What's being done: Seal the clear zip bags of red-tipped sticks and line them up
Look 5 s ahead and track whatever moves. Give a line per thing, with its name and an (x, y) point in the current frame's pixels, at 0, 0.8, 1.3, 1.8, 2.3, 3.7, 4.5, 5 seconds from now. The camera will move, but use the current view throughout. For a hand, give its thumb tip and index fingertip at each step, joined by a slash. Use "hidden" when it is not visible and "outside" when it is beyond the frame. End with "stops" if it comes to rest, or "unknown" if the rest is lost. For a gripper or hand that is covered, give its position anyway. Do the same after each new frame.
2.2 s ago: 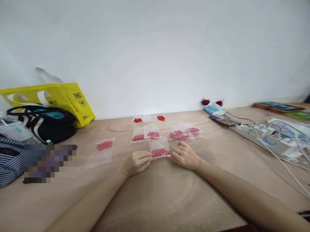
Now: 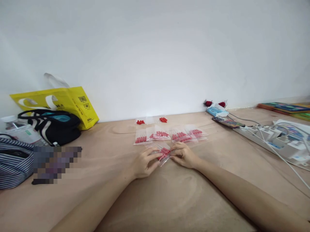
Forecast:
left hand: (157, 162)/(164, 155) (156, 162)/(157, 163) (156, 163)/(157, 163) (157, 164)/(156, 163) (157, 163)/(156, 163) (155, 162)/(156, 161) (152, 161)/(153, 163) (161, 160)/(164, 160)
right hand: (172, 157)/(170, 158) (172, 161)/(174, 163) (165, 160)/(165, 159) (163, 159)/(164, 158) (162, 158)/(166, 159) (173, 161)/(172, 157) (171, 158)/(174, 160) (169, 156)/(172, 160)

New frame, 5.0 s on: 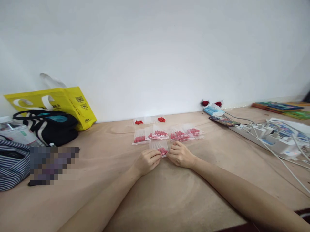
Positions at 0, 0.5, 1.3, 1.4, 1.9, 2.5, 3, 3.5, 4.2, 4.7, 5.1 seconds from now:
clear zip bag of red-tipped sticks: (159, 148) (157, 148) (157, 151) (157, 152) (150, 160) (125, 141) (128, 139) (125, 141) stops
clear zip bag of red-tipped sticks: (177, 133) (177, 133) (177, 133) (177, 133) (177, 133) (177, 133) (179, 134) (173, 160) (157, 153) stops
left hand: (160, 158)/(162, 158) (161, 158)/(163, 157) (152, 160)/(154, 160) (148, 160)/(150, 161) (144, 152)/(141, 150) (122, 141)/(121, 138) (126, 139)/(125, 137) (147, 160)/(149, 158) (152, 165)/(154, 163) (150, 161)/(150, 163) (151, 162)/(151, 163)
right hand: (168, 155)/(170, 158) (165, 156)/(166, 158) (169, 156)/(168, 159) (170, 156)/(169, 159) (164, 163)/(164, 165) (185, 137)/(182, 135) (186, 135)/(183, 135) (188, 162)/(183, 164) (166, 155)/(167, 157) (171, 157)/(173, 161) (170, 156)/(171, 159)

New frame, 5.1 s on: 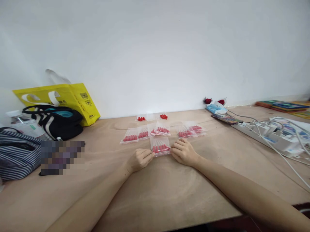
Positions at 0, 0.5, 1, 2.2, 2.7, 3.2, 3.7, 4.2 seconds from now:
clear zip bag of red-tipped sticks: (160, 146) (159, 145) (159, 146) (135, 132) stops
clear zip bag of red-tipped sticks: (184, 131) (184, 131) (184, 131) (183, 131) (179, 140) (161, 151) stops
left hand: (154, 156)/(154, 157) (154, 157)/(155, 157) (152, 156)/(152, 158) (134, 131)/(130, 128) (148, 150)/(150, 143) (158, 171)/(162, 157) (158, 173)/(162, 156) (155, 165)/(158, 160)
right hand: (172, 151)/(173, 154) (158, 154)/(160, 156) (171, 149)/(171, 151) (191, 140)/(183, 135) (184, 146)/(182, 148) (167, 144)/(166, 145) (174, 135)/(172, 134) (173, 159)/(172, 159)

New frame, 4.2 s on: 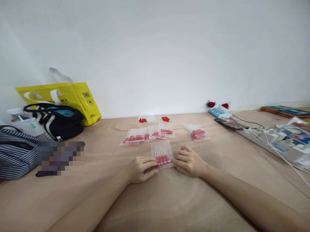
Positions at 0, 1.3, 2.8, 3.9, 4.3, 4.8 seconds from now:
left hand: (156, 170)/(159, 166) (155, 163)/(156, 163) stops
right hand: (175, 164)/(173, 165) (161, 161)/(163, 163) (175, 158)/(173, 159) (174, 157)/(172, 159) (162, 163)/(162, 163) (171, 159)/(171, 161)

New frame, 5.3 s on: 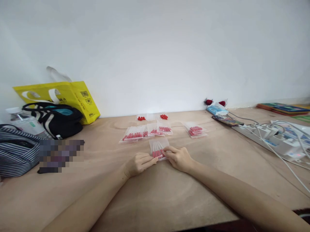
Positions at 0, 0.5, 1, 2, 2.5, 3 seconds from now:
clear zip bag of red-tipped sticks: (159, 150) (187, 133) (173, 128) stops
clear zip bag of red-tipped sticks: (195, 128) (195, 128) (195, 128) (199, 124) (157, 151) (157, 149)
left hand: (154, 161)/(159, 160) (150, 157)/(157, 154) (147, 156)/(152, 155) (148, 155)/(152, 154) (152, 160)/(156, 152) (151, 161)/(153, 161)
right hand: (167, 156)/(163, 154) (196, 141)/(192, 141) (184, 135)/(178, 133) (205, 124)/(203, 123) (167, 153)/(165, 153) (169, 155)/(167, 155)

